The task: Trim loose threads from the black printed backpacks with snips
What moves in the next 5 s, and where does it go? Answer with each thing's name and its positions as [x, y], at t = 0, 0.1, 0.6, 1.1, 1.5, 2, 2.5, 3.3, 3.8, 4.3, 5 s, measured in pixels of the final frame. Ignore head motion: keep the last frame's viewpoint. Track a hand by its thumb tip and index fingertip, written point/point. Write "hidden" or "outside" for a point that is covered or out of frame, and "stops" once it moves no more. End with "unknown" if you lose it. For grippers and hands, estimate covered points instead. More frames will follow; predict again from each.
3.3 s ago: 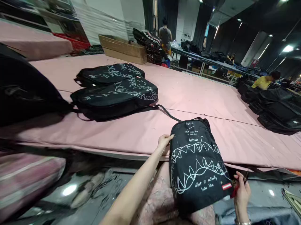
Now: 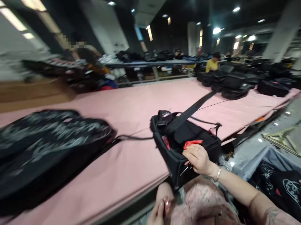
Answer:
black backpack with white print: [186, 145] [184, 149] [178, 159] [176, 160] [175, 161] [177, 159] [176, 160] [170, 168] [157, 172] [156, 174] [165, 169]
red-handled thread snips: [190, 153] [185, 163] [193, 190] [178, 197] [174, 195] [167, 197] [164, 197] [168, 196] [165, 180] [151, 191] [153, 189]
right hand: [190, 159]/[181, 155] [188, 172]/[177, 171] [193, 189]/[188, 189] [176, 193]/[176, 191] [168, 194]/[170, 189] [167, 201]/[169, 196] [164, 202]/[168, 199] [167, 204]/[168, 196] [156, 197]/[162, 186] [139, 201]/[150, 192] [153, 190]/[152, 186]

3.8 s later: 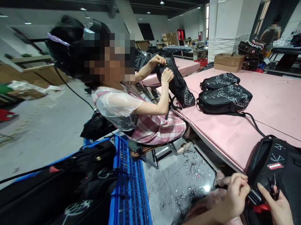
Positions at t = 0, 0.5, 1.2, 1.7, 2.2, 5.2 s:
black backpack with white print: [280, 178] [279, 178] [295, 191] [300, 193] outside outside
red-handled thread snips: [274, 189] [260, 178] [262, 180] [259, 182] [260, 183] [281, 221]
left hand: [248, 185]/[248, 188] [257, 195]/[243, 167] [246, 174]/[249, 172] [247, 177]/[250, 175] [246, 176]/[251, 177] [274, 217]/[266, 202]
right hand: [258, 187]/[261, 184] [249, 171]/[255, 175] [262, 180]/[262, 176] [261, 184]/[259, 180] [263, 185]/[260, 181] [264, 212]/[271, 223]

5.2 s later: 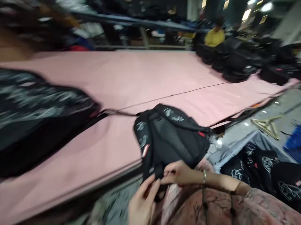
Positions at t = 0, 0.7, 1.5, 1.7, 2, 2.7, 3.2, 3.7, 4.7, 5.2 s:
black backpack with white print: [172, 141] [169, 140] [169, 141] [170, 141] [169, 141] [169, 140] [169, 140] [171, 141] [165, 149] [166, 153]
red-handled thread snips: [168, 173] [163, 174] [170, 173] [170, 175] [170, 169] [165, 170] [164, 170] [171, 161] [161, 159] [159, 158]
left hand: [159, 185]/[156, 178] [153, 186]/[152, 180] [155, 188]/[146, 179] [151, 185]/[158, 179] [163, 185]/[163, 181] [157, 184]/[156, 178] [160, 184]/[158, 178] [131, 172]/[131, 167] [146, 171]/[146, 164] [143, 173]/[144, 165]
right hand: [157, 188]/[166, 184] [164, 175]/[163, 172] [164, 182]/[158, 174] [164, 176]/[163, 180] [160, 169]/[164, 172] [166, 171]/[164, 168] [166, 171]/[165, 172] [165, 160]/[164, 159] [153, 156]/[158, 157] [153, 156]/[158, 156]

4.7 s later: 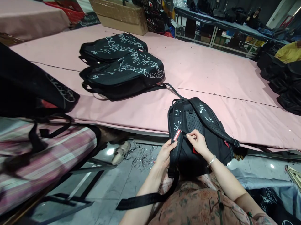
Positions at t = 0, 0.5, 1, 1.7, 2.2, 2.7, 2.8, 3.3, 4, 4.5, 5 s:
black backpack with white print: [198, 136] [197, 140] [194, 140] [192, 140] [190, 139] [188, 139] [188, 139] stops
red-handled thread snips: [191, 141] [190, 140] [187, 136] [188, 135] [186, 126] [182, 124] [182, 124] [181, 124] [173, 128] [180, 122] [177, 122]
left hand: [179, 143]/[179, 138] [177, 143]/[178, 138] [175, 144]/[176, 138] [171, 145]/[174, 141] [166, 147]/[169, 138] [165, 146]/[169, 138] [166, 146]/[170, 138] [165, 147]/[169, 140] [168, 146]/[171, 139] [162, 144]/[166, 133] [163, 144]/[166, 134]
right hand: [188, 135]/[189, 139] [188, 136]/[189, 138] [184, 134]/[186, 136] [182, 134]/[186, 133] [182, 126]/[184, 125] [176, 126]/[179, 125] [176, 126]/[179, 125] [177, 126]/[179, 125] [169, 134]/[172, 131] [177, 123]/[177, 120] [176, 125]/[176, 123]

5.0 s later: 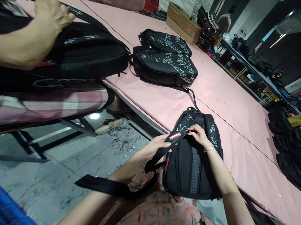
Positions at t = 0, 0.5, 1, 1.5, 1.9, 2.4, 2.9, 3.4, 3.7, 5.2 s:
black backpack with white print: [193, 155] [192, 154] [192, 155] [194, 156] [198, 157] [201, 159] [202, 160] [201, 160] [200, 159] [196, 150]
red-handled thread snips: [190, 131] [188, 131] [184, 134] [192, 140] [193, 146] [195, 149] [194, 150] [193, 150] [196, 153] [199, 186]
left hand: [172, 145]/[177, 137] [172, 145]/[177, 138] [175, 145]/[179, 139] [182, 146]/[185, 136] [189, 150]/[190, 138] [193, 151]/[192, 140] [192, 152]/[192, 140] [192, 153]/[191, 141] [186, 151]/[183, 138] unknown
right hand: [188, 133]/[188, 131] [186, 133]/[186, 132] [183, 137]/[182, 135] [193, 142]/[192, 140] [196, 149]/[194, 147] [196, 153]/[195, 150] [196, 155]/[195, 152] [195, 153]/[194, 152] [199, 156]/[198, 154] [194, 176]/[195, 171]

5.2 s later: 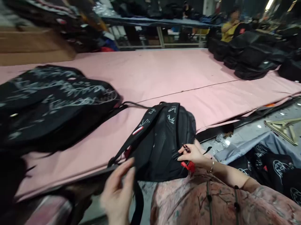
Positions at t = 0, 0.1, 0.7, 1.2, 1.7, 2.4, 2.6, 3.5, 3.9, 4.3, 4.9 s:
red-handled thread snips: [188, 157] [188, 158] [184, 156] [185, 156] [184, 146] [181, 146] [181, 146] [180, 147] [185, 144] [183, 158] [186, 149]
right hand: [175, 159]/[178, 153] [175, 162]/[177, 156] [176, 163]/[179, 158] [177, 162]/[180, 156] [186, 147]/[186, 146] [181, 149]/[182, 146] [180, 149]/[181, 147] [181, 149]/[181, 147] [183, 150]/[181, 146] [182, 159]/[182, 159] [184, 153]/[183, 147]

